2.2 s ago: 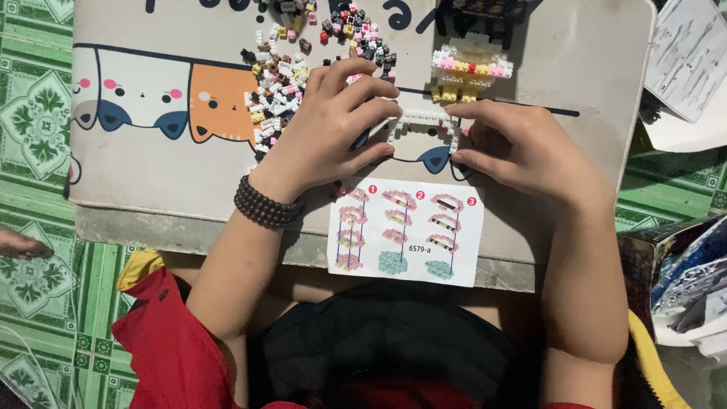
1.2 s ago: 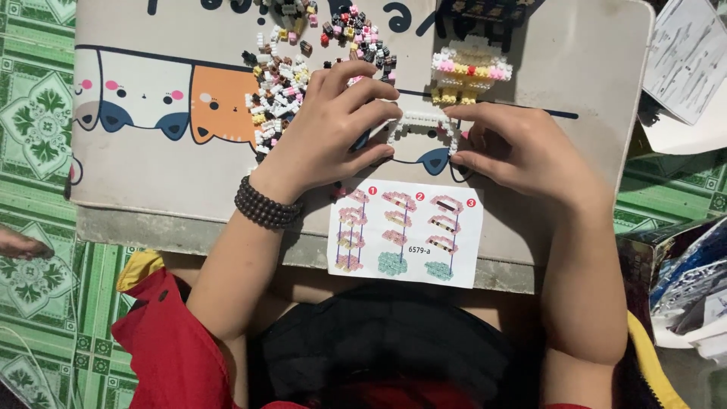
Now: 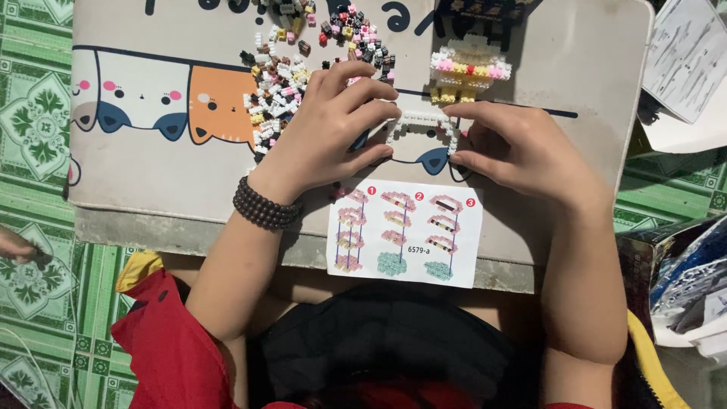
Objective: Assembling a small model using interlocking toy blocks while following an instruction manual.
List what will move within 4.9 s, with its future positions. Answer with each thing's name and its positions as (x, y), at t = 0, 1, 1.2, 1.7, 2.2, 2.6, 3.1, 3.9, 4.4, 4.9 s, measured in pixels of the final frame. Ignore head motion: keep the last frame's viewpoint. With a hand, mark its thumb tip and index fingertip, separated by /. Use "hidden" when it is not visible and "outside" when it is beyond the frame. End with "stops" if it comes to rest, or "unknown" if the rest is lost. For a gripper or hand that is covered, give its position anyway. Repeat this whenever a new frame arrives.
curved white block assembly: (423, 119) (429, 127) (427, 126) (426, 125) (426, 125) (426, 125) (439, 125) (432, 128) stops
left hand: (393, 145)/(393, 114) (345, 113)/(374, 73) (353, 104)/(361, 89) (317, 85)/(331, 82) (334, 78)/(333, 68) (351, 69)/(360, 68) (410, 166)/(411, 152) (414, 164)/(412, 156) (422, 167)/(417, 163) (426, 174)/(426, 162)
right hand: (457, 161)/(443, 114) (449, 183)/(455, 138) (445, 187)/(462, 151) (446, 179)/(436, 165) (444, 183)/(436, 167) (446, 181)/(437, 165) (447, 174)/(450, 156) (441, 174)/(437, 152) stops

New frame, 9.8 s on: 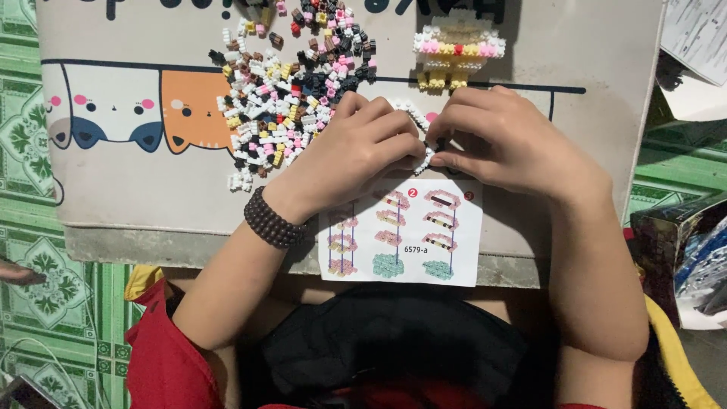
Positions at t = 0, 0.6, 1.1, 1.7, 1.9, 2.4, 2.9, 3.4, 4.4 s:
curved white block assembly: (418, 117) (419, 117) (419, 117) (414, 109) (408, 108) (415, 112) (415, 112) (408, 122) (400, 133)
paper instruction sheet: (400, 231) (400, 231) (400, 231) (400, 231) (400, 231) (400, 231) (400, 231) (400, 231) (384, 239)
left hand: (414, 159)/(415, 150) (410, 154)/(411, 150) (405, 182)/(414, 165) (357, 115)/(379, 105) (338, 99)/(359, 86) (326, 95)/(328, 72) (280, 83)/(299, 55) (301, 106)/(301, 116) (382, 159)/(381, 155)
right hand: (432, 163)/(437, 140) (430, 163)/(437, 138) (432, 163)/(437, 141) (445, 144)/(431, 141) (429, 169)/(424, 137) (447, 157)/(436, 126) (439, 153)/(429, 120) (429, 193)/(418, 137) (399, 120)/(403, 108)

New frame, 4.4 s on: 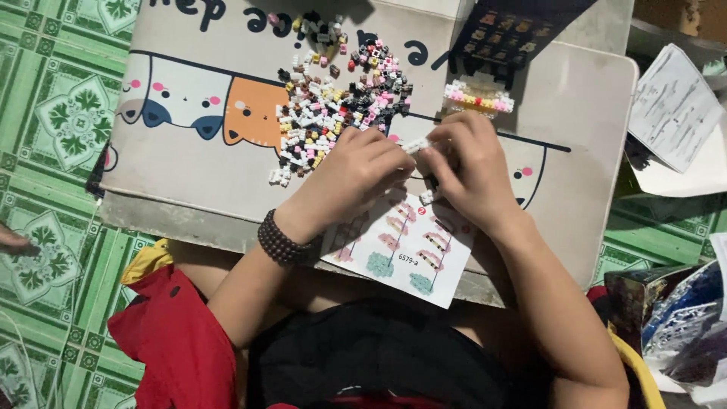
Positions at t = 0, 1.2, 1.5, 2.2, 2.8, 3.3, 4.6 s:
curved white block assembly: (425, 157) (441, 154) stops
left hand: (406, 176)/(408, 171) (441, 117)/(441, 96) (441, 116)/(440, 92) (441, 120)/(442, 95) (441, 122)/(442, 93) (443, 121)/(443, 93) (444, 125)/(451, 100)
right hand: (425, 147)/(429, 138) (456, 129)/(458, 104) (455, 132)/(457, 106) (456, 133)/(461, 107) (455, 136)/(461, 109) stops

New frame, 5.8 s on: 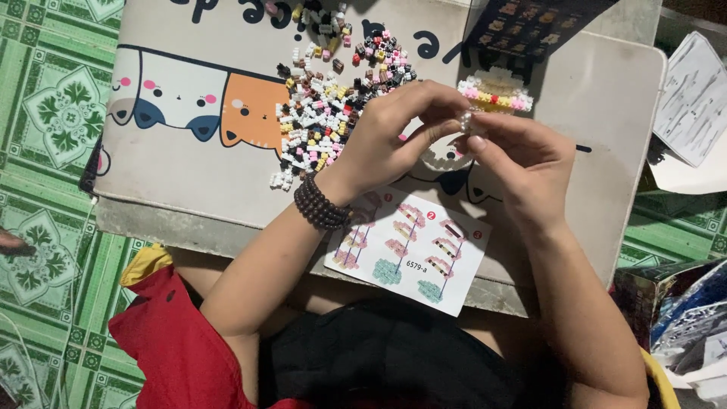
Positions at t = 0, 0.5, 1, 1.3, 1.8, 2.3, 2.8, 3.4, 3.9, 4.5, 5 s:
curved white block assembly: (457, 159) (455, 163) (462, 173) (450, 176) (446, 177) (447, 183) (448, 178) (431, 174) (427, 181) stops
left hand: (458, 128)/(467, 108) (469, 124)/(478, 105) (450, 114)/(450, 121) (431, 96)/(423, 110) (428, 97)/(421, 107) (421, 91)/(415, 92) (410, 94)/(408, 87) (415, 101)/(398, 99) (408, 76)/(408, 82) (429, 91)/(421, 92) (423, 94)/(436, 82)
right hand: (469, 143)/(476, 118) (463, 140)/(473, 115) (462, 144)/(461, 122) (449, 151)/(449, 130) (460, 152)/(439, 140) (458, 139)/(452, 130) (476, 148)/(487, 133) (454, 188)/(461, 152) (452, 184)/(446, 156) (454, 185)/(448, 154) (462, 178)/(456, 151)

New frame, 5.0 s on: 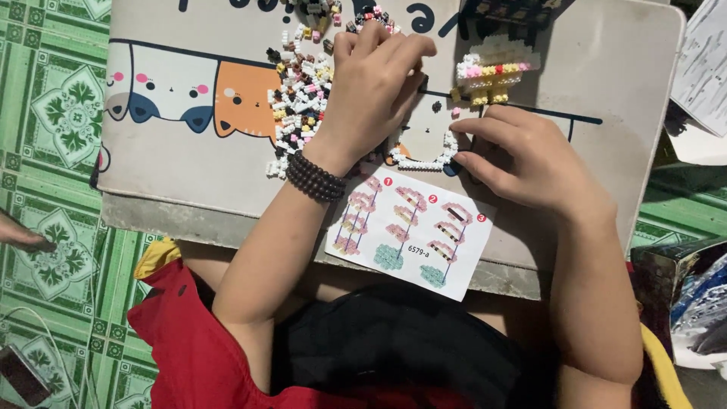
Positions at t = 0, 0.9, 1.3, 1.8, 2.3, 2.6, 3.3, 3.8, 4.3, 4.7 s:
left hand: (416, 71)/(428, 57) (438, 140)/(432, 129) (438, 144)/(430, 131) (443, 142)/(433, 132) (443, 138)/(434, 127) (440, 138)/(432, 127) (444, 129)/(429, 130) (434, 155)/(438, 145) (332, 50)/(331, 35) (356, 36)/(344, 31)
right hand: (460, 157)/(453, 129) (455, 155)/(453, 126) (455, 155)/(454, 128) (455, 157)/(456, 146) (454, 155)/(461, 147) (453, 156)/(460, 148) (454, 156)/(463, 150) (456, 164)/(447, 141) (446, 166)/(442, 145) (445, 164)/(444, 143)

